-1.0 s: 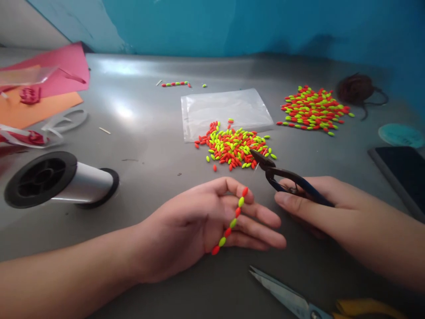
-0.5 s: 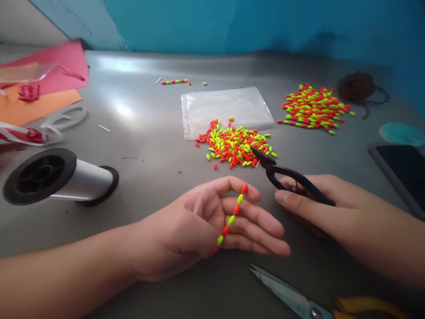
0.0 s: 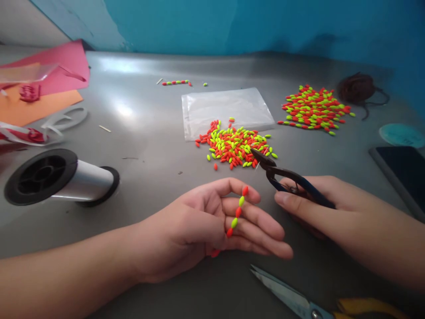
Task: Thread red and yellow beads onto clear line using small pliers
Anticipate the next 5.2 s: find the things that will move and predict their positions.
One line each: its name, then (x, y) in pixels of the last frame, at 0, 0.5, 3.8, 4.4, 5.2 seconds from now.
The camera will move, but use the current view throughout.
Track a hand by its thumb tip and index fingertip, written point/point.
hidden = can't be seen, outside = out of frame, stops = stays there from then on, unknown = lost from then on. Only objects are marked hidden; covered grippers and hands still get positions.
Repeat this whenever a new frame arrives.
small blue-handled pliers: (281, 173) (282, 173) hidden (275, 196) (277, 192)
left hand: (242, 254)/(261, 206) (237, 250)/(260, 206) (240, 186)/(242, 214) (240, 188)/(238, 214) unknown

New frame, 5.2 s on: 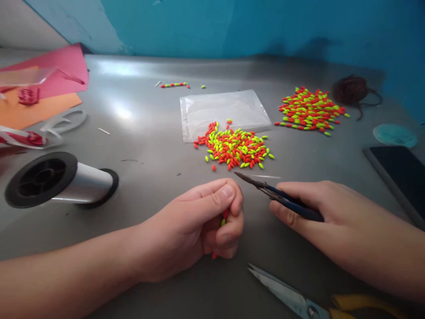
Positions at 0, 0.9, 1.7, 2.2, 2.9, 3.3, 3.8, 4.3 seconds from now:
small blue-handled pliers: (274, 192) (280, 192) hidden hidden (283, 201) (281, 222) (279, 227) (279, 227)
strand of red and yellow beads on clear line: hidden (223, 225) (222, 225) (223, 223) hidden hidden (221, 229) (195, 203)
right hand: (266, 215)/(274, 223) (276, 213)/(268, 203) unknown

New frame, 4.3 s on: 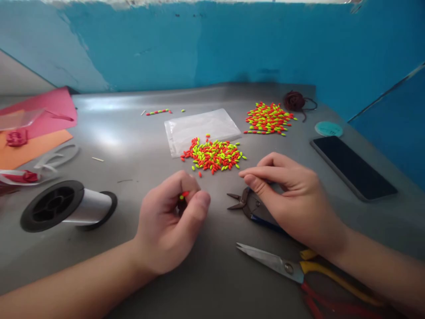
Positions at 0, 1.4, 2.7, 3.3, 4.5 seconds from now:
strand of red and yellow beads on clear line: (184, 196) (175, 216) (211, 215) (211, 232) hidden
left hand: (202, 197)/(193, 215) (195, 206)/(181, 236) (215, 240)/(204, 234) (207, 252)/(197, 243) (202, 260)/(198, 260)
right hand: (246, 176)/(238, 180) (240, 185)/(235, 199) (243, 187)/(231, 195) (243, 181)/(234, 195) (244, 178)/(235, 195)

